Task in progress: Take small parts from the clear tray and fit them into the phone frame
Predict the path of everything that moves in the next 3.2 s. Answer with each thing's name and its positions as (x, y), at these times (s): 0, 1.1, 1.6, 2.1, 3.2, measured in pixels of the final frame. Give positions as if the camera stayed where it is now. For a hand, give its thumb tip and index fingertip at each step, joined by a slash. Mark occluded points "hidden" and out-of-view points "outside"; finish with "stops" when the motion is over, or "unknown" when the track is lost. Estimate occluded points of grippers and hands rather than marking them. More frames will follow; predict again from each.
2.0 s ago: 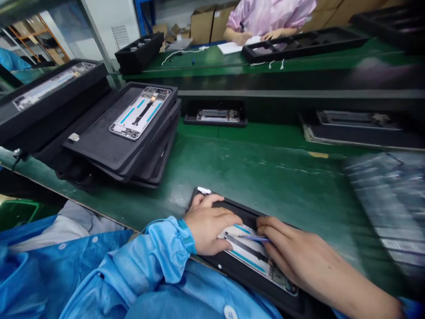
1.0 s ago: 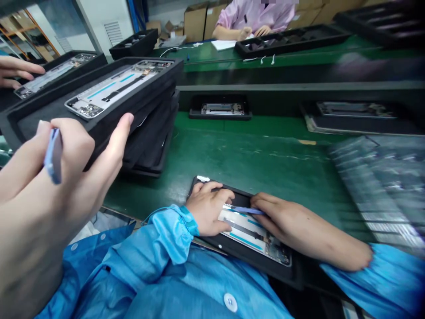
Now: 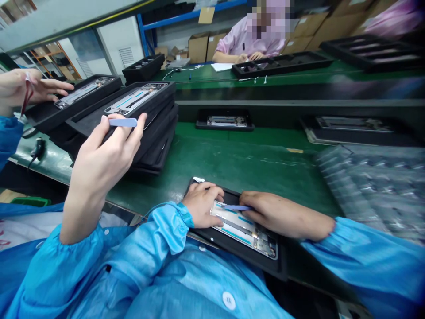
blue plastic pry tool: (239, 208) (244, 206) (232, 205) (313, 221) (282, 226)
right hand: (243, 208)/(241, 212) (244, 208)/(239, 210) (244, 206)/(234, 206) (279, 222)/(263, 219) (256, 216)/(253, 216)

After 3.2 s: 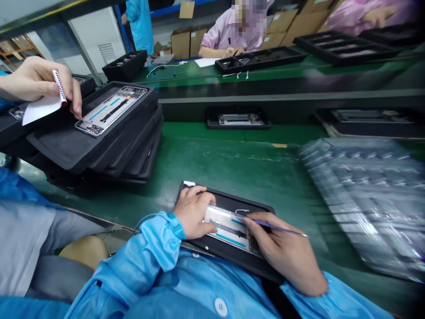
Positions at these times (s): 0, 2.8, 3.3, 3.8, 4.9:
blue plastic pry tool: (274, 227) (132, 144) (174, 166) (221, 242) (374, 151)
black tray with phone frame: (96, 121) (106, 128) (145, 138) (225, 206) (237, 216)
left hand: (215, 229)/(216, 204) (190, 202)/(181, 192) (182, 202)/(176, 192) (194, 191)/(191, 182) (198, 198)/(206, 193)
right hand: (248, 218)/(245, 218) (122, 146)/(111, 129) (173, 163)/(161, 152) (241, 247)/(229, 226) (369, 160)/(380, 156)

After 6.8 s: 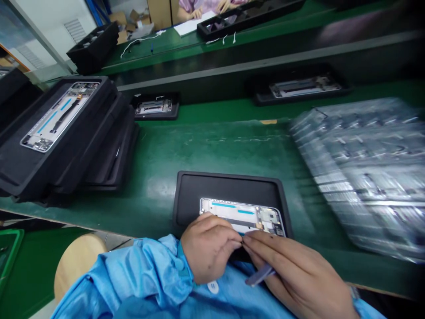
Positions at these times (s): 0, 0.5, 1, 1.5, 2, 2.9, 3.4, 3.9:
blue plastic pry tool: (260, 275) (253, 217) (241, 219) (245, 222) (247, 217) (244, 194) (235, 194) (313, 212)
thin antenna cable: (242, 236) hidden hidden hidden hidden hidden (237, 199) (244, 197)
left hand: (240, 241)/(244, 241) (222, 212)/(223, 200) (220, 213)/(224, 202) (221, 213)/(222, 202) (221, 213)/(222, 203) stops
right hand: (253, 257)/(236, 240) (262, 210)/(251, 204) (251, 208)/(243, 206) (256, 216)/(244, 207) (253, 211)/(243, 205) (242, 196)/(238, 199) (243, 195)/(239, 197) (288, 214)/(265, 202)

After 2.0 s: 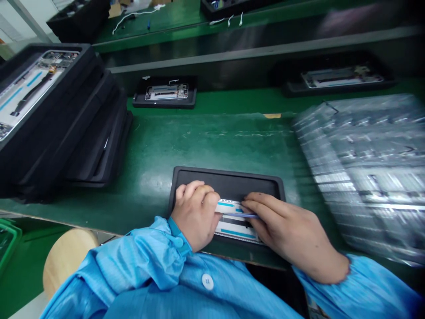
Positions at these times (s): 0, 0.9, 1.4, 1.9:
blue plastic pry tool: (244, 215) (242, 191) (233, 191) (319, 214)
right hand: (251, 210)/(241, 203) (241, 194)/(235, 197) (241, 192)/(237, 194) (291, 214)/(266, 202)

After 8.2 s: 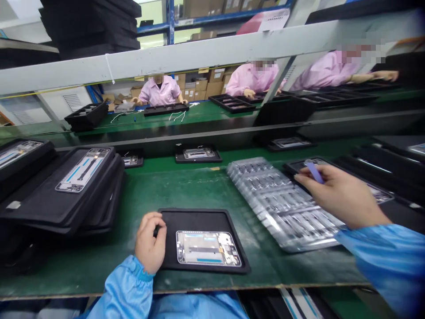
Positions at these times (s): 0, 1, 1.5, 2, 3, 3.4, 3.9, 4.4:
blue plastic pry tool: (315, 173) (228, 278) (230, 273) (230, 263) (215, 251) (211, 231) (206, 229) (249, 230)
thin antenna cable: hidden hidden (208, 250) (209, 243) hidden hidden hidden (207, 229)
left hand: (161, 226)/(165, 227) (210, 275)/(211, 278) (211, 251)/(214, 256) (205, 244)/(208, 242) (198, 247)/(196, 231) stops
right hand: (297, 174)/(300, 173) (218, 289)/(210, 263) (223, 266)/(210, 255) (219, 248)/(211, 244) (217, 238)/(208, 238) (207, 230)/(205, 234) (209, 229)/(205, 232) (239, 228)/(227, 230)

